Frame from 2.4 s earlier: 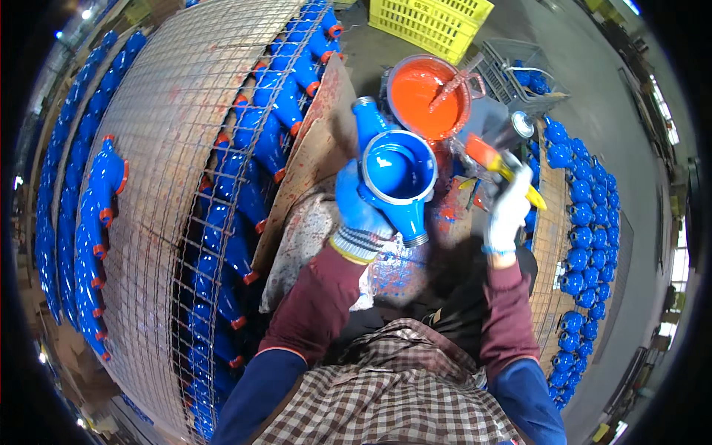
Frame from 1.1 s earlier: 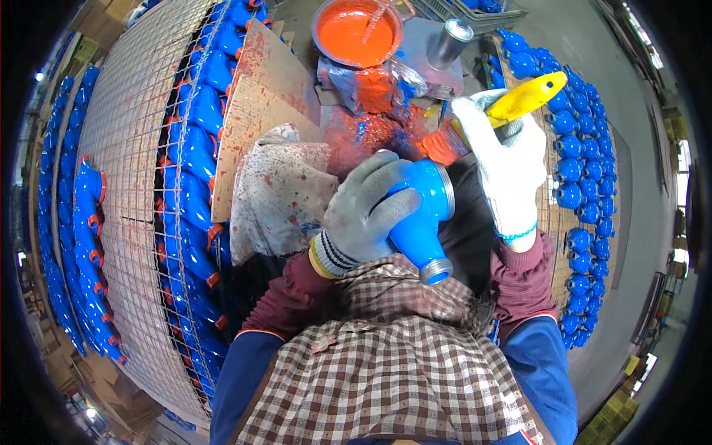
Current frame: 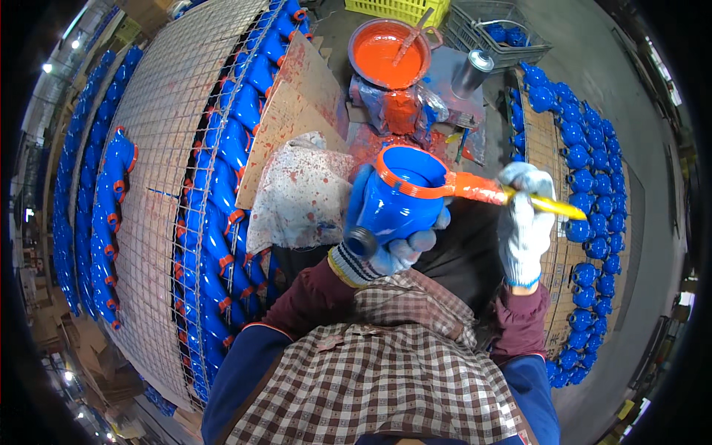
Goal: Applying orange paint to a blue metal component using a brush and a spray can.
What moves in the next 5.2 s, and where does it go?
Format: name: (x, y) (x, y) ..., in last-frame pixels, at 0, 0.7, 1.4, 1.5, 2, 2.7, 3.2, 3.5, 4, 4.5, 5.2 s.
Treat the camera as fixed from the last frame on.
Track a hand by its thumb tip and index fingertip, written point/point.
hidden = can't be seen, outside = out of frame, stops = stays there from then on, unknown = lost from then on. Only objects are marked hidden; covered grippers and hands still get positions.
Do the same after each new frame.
yellow-handled paintbrush: (510, 197) (480, 132) (484, 173) (482, 169) (534, 143) (539, 212) (475, 169) (526, 177) (510, 179) (517, 135) (478, 167)
blue metal valve housing: (400, 198) (430, 216) (433, 225) (451, 224) (451, 218) (444, 214) (425, 250) (424, 221) (409, 183) (410, 173) (381, 144)
left hand: (367, 166)/(444, 188) (422, 242)/(431, 185) (373, 195)/(438, 193) (385, 201)/(442, 189) (451, 242)/(457, 186) (440, 238)/(450, 185) (394, 228)/(450, 205) (410, 262)/(432, 183) (407, 216)/(404, 164) (402, 200)/(417, 182) (387, 174)/(366, 109)
right hand: (512, 195)/(518, 184) (465, 143)/(468, 131) (489, 178)/(473, 169) (473, 182)/(472, 162) (521, 141)/(524, 128) (517, 203)/(529, 197) (497, 168)/(485, 155) (536, 168)/(535, 156) (527, 173)/(522, 166) (500, 135)/(510, 132) (455, 174)/(463, 148)

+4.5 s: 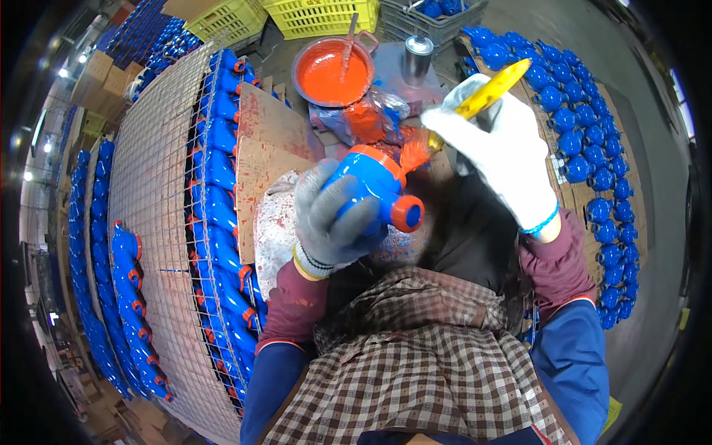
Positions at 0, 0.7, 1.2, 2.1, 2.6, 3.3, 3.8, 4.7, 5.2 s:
yellow-handled paintbrush: (458, 115) (424, 166) (389, 171) (435, 45) (337, 93) (438, 45) (469, 41) (585, 314) (592, 296)
spray can: (416, 60) (416, 60) (416, 60) (413, 59) (363, 136) (415, 62) stops
blue metal valve housing: (373, 189) (326, 172) (257, 129) (264, 104) (281, 106) (266, 100) (133, 176) hidden hidden
blue metal valve housing: hidden hidden hidden hidden hidden hidden hidden (594, 320) (602, 292)
left hand: (378, 215)/(378, 198) (358, 195)/(313, 145) (287, 140)/(249, 111) (250, 110)/(271, 82) (269, 102)/(285, 83) (243, 96)/(265, 82) (137, 166)/(124, 164) (188, 183)/(178, 169) (226, 180)/(235, 152)
right hand: (439, 123)/(452, 114) (408, 180)/(402, 154) (393, 190)/(380, 172) (404, 56)/(431, 37) (337, 134)/(324, 91) (413, 59)/(430, 39) (443, 50)/(455, 32) (571, 317)/(581, 310) (583, 307)/(584, 302)

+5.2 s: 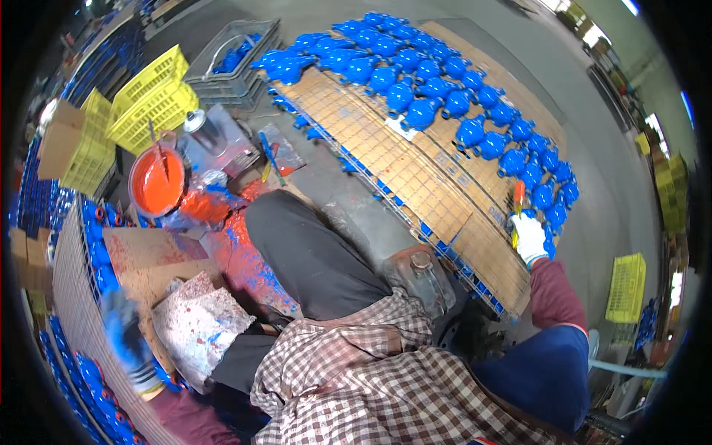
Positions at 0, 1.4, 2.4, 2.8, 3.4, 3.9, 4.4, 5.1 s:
yellow-handled paintbrush: (517, 211) (182, 176) (171, 201) (196, 261) (206, 235) (178, 185) (215, 197) (235, 164)
blue metal valve housing: (525, 200) (142, 268) (216, 284) (188, 278) (186, 294) (204, 278) (214, 276) (218, 272)
left hand: (113, 315)/(113, 291) (129, 291)/(140, 255) (234, 291)/(193, 276) (219, 283)/(174, 263) (159, 298)/(190, 260) (213, 293)/(192, 257) (225, 292)/(201, 256) (165, 275)/(217, 233)
right hand: (515, 228)/(513, 223) (177, 178)/(182, 174) (162, 220)/(167, 206) (192, 264)/(182, 259) (208, 236)/(204, 220) (176, 206)/(177, 193) (208, 211)/(201, 205) (239, 159)/(233, 168)

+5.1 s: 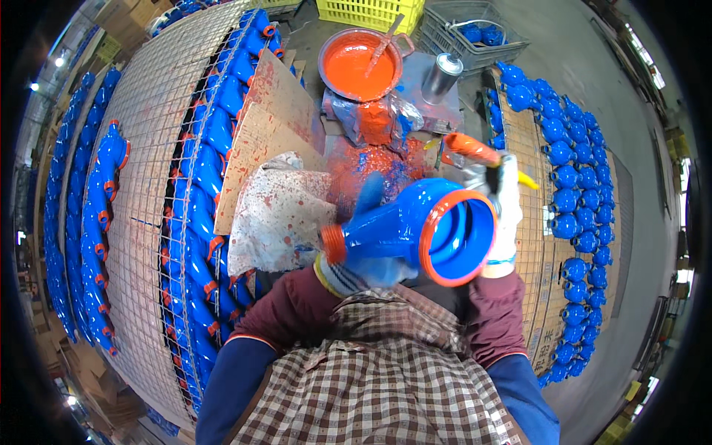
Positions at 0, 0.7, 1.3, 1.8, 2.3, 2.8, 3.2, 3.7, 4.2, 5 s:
yellow-handled paintbrush: (495, 160) (484, 163) (462, 189) (510, 195) (495, 199) (504, 196) (544, 172) (510, 93) (462, 68) (437, 146)
spray can: (441, 77) (441, 77) (441, 77) (441, 77) (441, 77) (441, 77) (441, 77) (441, 77) (439, 75) (393, 183)
blue metal valve housing: (423, 231) (418, 228) (400, 252) (403, 234) (388, 214) (382, 214) (353, 191) (296, 93) (309, 104) (315, 117)
left hand: (368, 181)/(438, 193) (410, 246)/(426, 205) (349, 255)/(423, 208) (396, 276)/(408, 204) (390, 244)/(378, 208) (381, 235)/(393, 239) (374, 230)/(328, 150) (283, 134)/(290, 69) (336, 130)/(289, 87) (345, 144)/(282, 97)
right hand: (505, 164)/(488, 158) (463, 174)/(469, 166) (475, 185)/(462, 174) (519, 185)/(522, 177) (514, 189)/(507, 181) (480, 189)/(495, 176) (561, 164)/(558, 154) (501, 98)/(502, 84) (432, 69)/(466, 60) (371, 235)/(384, 157)

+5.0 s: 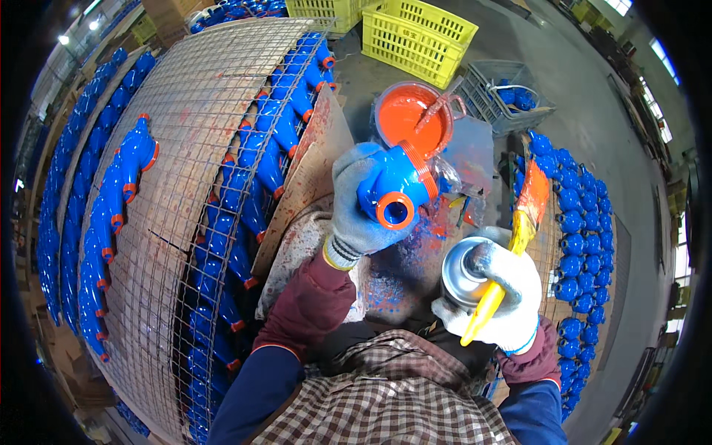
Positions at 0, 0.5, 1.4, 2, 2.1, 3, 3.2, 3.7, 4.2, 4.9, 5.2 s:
yellow-handled paintbrush: (514, 247) (547, 206) (547, 220) (563, 299) (562, 303) (533, 260) (537, 264) (553, 317) (519, 437) (552, 418) (561, 367)
spray can: (469, 270) (493, 224) (478, 144) stops
blue metal valve housing: (396, 186) (375, 172) (402, 190) (478, 328) (480, 329) (331, 188) (203, 102) hidden hidden hidden hidden
blue metal valve housing: hidden hidden hidden hidden hidden hidden hidden (577, 405) (525, 429) (544, 395) (547, 336)
left hand: (413, 214)/(374, 163) (402, 207)/(360, 146) (369, 164)/(398, 150) (478, 331)/(478, 277) (482, 333)/(481, 280) (300, 196)/(331, 156) (217, 106)/(195, 81) (204, 102)/(206, 97) (208, 103)/(207, 100) (481, 361)/(485, 354) (513, 349)/(532, 322)
right hand: (445, 313)/(469, 248) (489, 217)/(534, 186) (549, 227)/(547, 208) (565, 301)/(572, 287) (556, 304)/(569, 290) (532, 258)/(535, 249) (543, 267)/(540, 258) (547, 316)/(554, 305) (515, 426)/(522, 431) (552, 408)/(552, 411) (560, 366)/(563, 367)

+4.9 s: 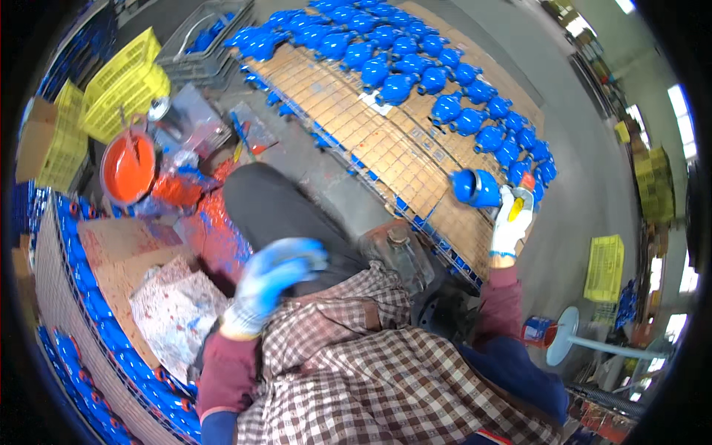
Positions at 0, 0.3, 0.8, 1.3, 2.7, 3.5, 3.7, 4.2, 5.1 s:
yellow-handled paintbrush: (521, 197) (391, 173) (189, 225) (181, 92) (184, 84) (156, 157) (161, 161) (136, 192) (170, 244)
blue metal valve housing: (481, 189) (283, 186) (66, 288) (68, 288) (65, 297) (73, 293) (80, 296) (140, 294) (106, 320)
left hand: (289, 270)/(304, 253) (298, 228)/(302, 178) (128, 269)/(119, 218) (111, 290)/(106, 251) (107, 270)/(98, 255) (103, 292)/(112, 248) (110, 298)/(122, 250) (206, 283)/(153, 271) (135, 299)/(163, 250)
right hand: (507, 190)/(512, 191) (387, 175)/(397, 170) (170, 224)/(169, 209) (160, 116)/(180, 82) (170, 107)/(176, 83) (152, 165)/(165, 159) (155, 155)/(161, 159) (129, 214)/(133, 199) (173, 258)/(164, 236)

